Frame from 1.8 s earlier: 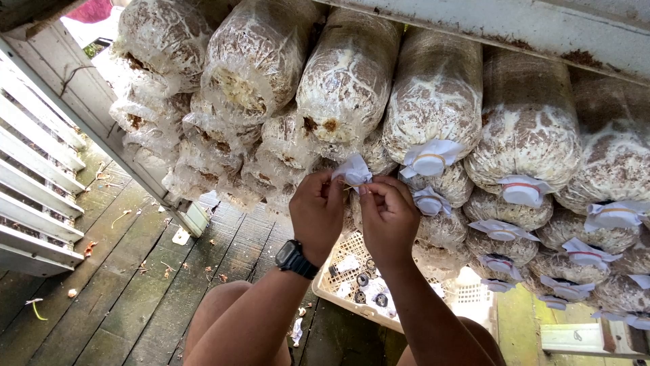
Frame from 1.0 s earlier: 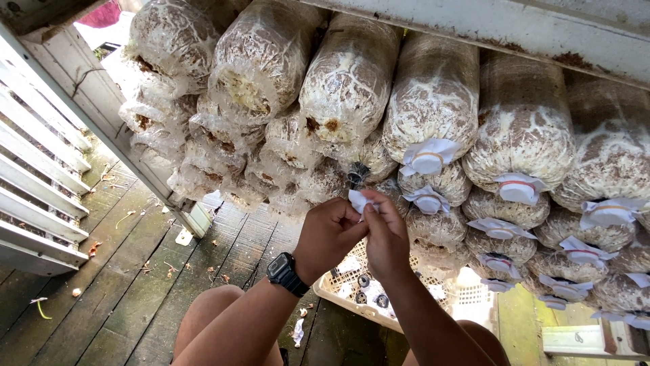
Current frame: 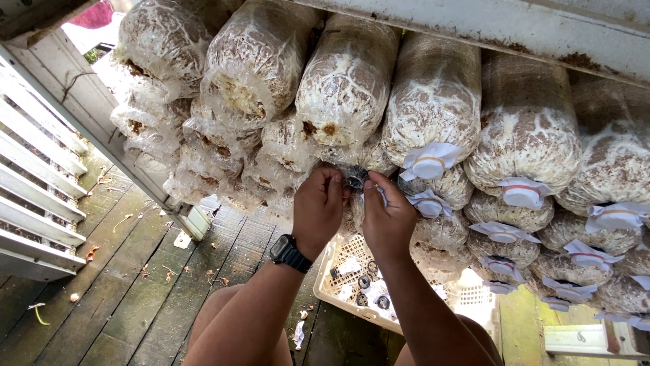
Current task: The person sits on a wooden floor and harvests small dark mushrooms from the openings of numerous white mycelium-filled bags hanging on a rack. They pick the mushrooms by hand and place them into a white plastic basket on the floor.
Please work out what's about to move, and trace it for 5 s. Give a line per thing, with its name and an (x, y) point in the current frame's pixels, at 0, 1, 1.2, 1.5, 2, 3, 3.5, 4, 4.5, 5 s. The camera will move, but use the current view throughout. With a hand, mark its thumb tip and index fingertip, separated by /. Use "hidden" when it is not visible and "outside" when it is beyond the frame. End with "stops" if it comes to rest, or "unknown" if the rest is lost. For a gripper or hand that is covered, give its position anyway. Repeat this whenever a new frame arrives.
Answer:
white paper cover: (382, 195) (373, 191) (368, 193) (376, 196) (370, 207) (373, 200) (374, 194) (372, 196) (366, 208) (359, 277)
left hand: (335, 174)/(341, 180) (331, 183)/(336, 182) (339, 175)/(345, 178) (345, 180)/(344, 180) (341, 188)/(343, 178) (347, 175)/(347, 188) (346, 183)/(344, 169) (355, 196)/(342, 179) (350, 209)/(344, 198) (354, 269)/(346, 272)
right hand: (367, 189)/(367, 177) (364, 188)/(365, 172) (360, 188)/(361, 171) (369, 188)/(372, 169) (370, 190)/(372, 187) (369, 191)/(362, 187) (365, 190)/(366, 174) (362, 190)/(367, 178) (353, 200)/(361, 198) (361, 253)/(357, 257)

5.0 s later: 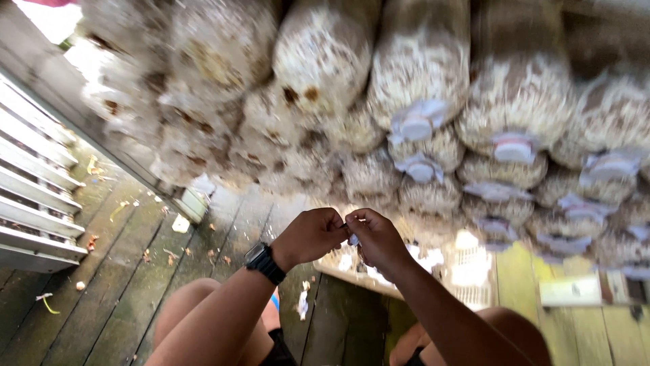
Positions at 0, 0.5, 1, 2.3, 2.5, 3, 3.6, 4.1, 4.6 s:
mycelium-filled plastic bag: (355, 131) (355, 131) (355, 131) (353, 121) stops
left hand: (347, 231)/(339, 235) (378, 245)/(378, 250) (361, 257)/(358, 260) (327, 147)/(324, 128) (330, 140)/(328, 128) (324, 142)/(329, 136) (317, 148)/(321, 139) (327, 143)/(331, 131) (326, 144)/(315, 152)
right hand: (353, 215)/(350, 219) (379, 238)/(377, 242) (375, 254)/(368, 247) (347, 164)/(350, 145) (342, 153)/(348, 139) (351, 143)/(350, 147) (349, 140)/(343, 135) (352, 143)/(347, 140) (340, 150)/(344, 169)

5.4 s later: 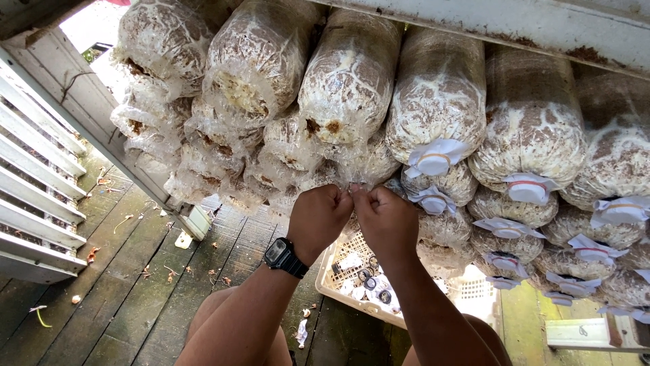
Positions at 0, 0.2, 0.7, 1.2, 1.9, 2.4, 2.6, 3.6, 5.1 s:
mycelium-filled plastic bag: (370, 165) (370, 165) (376, 158) (376, 156) (376, 157) (375, 154) (376, 153) (373, 157) (370, 159)
left hand: (347, 195)/(336, 214) (345, 192)/(334, 209) (351, 178)/(361, 169) (351, 179)/(357, 170) (350, 177)/(356, 172) (357, 173)/(361, 167) (357, 170)/(358, 165) (353, 173)/(349, 164) (349, 172)/(350, 167)
right hand: (358, 193)/(364, 212) (365, 197)/(370, 215) (369, 193)/(370, 174) (368, 181)/(366, 170) (370, 182)/(364, 172) (372, 177)/(368, 171) (368, 178)/(373, 168) (382, 173)/(375, 174) (385, 167)/(376, 177)

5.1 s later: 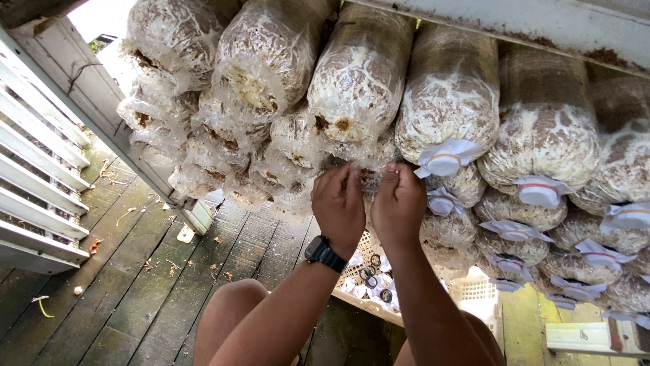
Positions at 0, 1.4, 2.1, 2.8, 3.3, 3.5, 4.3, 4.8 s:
left hand: (355, 170)/(356, 165) (346, 168)/(351, 169) (343, 167)/(353, 170) (350, 184)/(354, 183) (370, 188)/(378, 179) (374, 186)/(381, 175) (389, 178)/(391, 186) (363, 176)/(365, 171)
right hand: (392, 166)/(382, 176) (372, 165)/(368, 160) (367, 181)/(370, 179) (376, 191)/(379, 193) (383, 189)/(384, 182) (386, 188)/(380, 180) (395, 183)/(391, 172) (391, 175)/(392, 167)

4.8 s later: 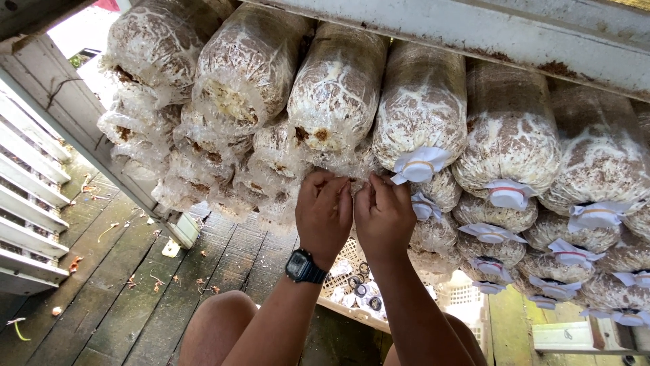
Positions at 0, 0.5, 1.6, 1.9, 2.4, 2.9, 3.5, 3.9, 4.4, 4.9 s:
left hand: (343, 183)/(344, 179) (340, 173)/(339, 171) (338, 176)/(335, 171) (339, 174)/(337, 168) (341, 175)/(341, 170) (333, 176)/(337, 172) (326, 185)/(330, 182) (323, 180)/(329, 176) (321, 182)/(325, 179) (325, 185)/(325, 183)
right hand: (371, 182)/(371, 175) (369, 180)/(367, 171) (364, 176)/(360, 171) (359, 172)/(357, 169) (355, 172)/(352, 174) (361, 172)/(356, 174) (336, 189)/(335, 185) (335, 185)/(336, 182) (331, 183)/(330, 182) (340, 199)/(340, 198)

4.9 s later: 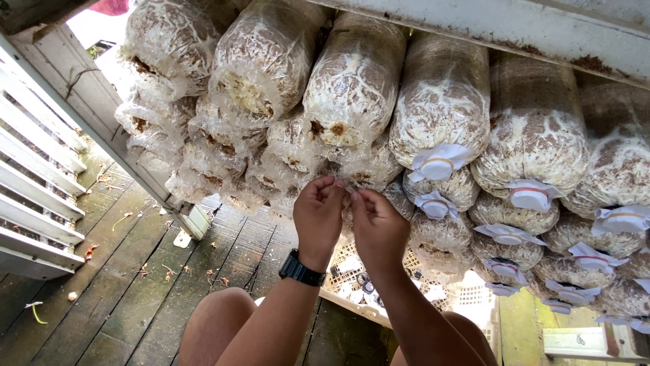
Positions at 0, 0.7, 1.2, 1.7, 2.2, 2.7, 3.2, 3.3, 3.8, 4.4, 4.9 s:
left hand: (340, 181)/(339, 179) (347, 186)/(354, 186) (349, 188)/(354, 187) (361, 191)/(368, 184) (364, 199)/(369, 191) (371, 201)/(375, 200) (367, 202)/(371, 206) (369, 202)/(373, 203) (353, 191)/(355, 186) (349, 190)/(353, 185) (348, 183)/(344, 190)
right hand: (355, 196)/(355, 195) (370, 187)/(373, 198) (372, 192)/(367, 196) (375, 194)/(370, 199) (380, 198)/(373, 199) (384, 192)/(383, 188) (381, 192)/(377, 196) (388, 194)/(380, 199) (372, 197)/(366, 193) (365, 194)/(367, 190) (362, 196)/(363, 192)

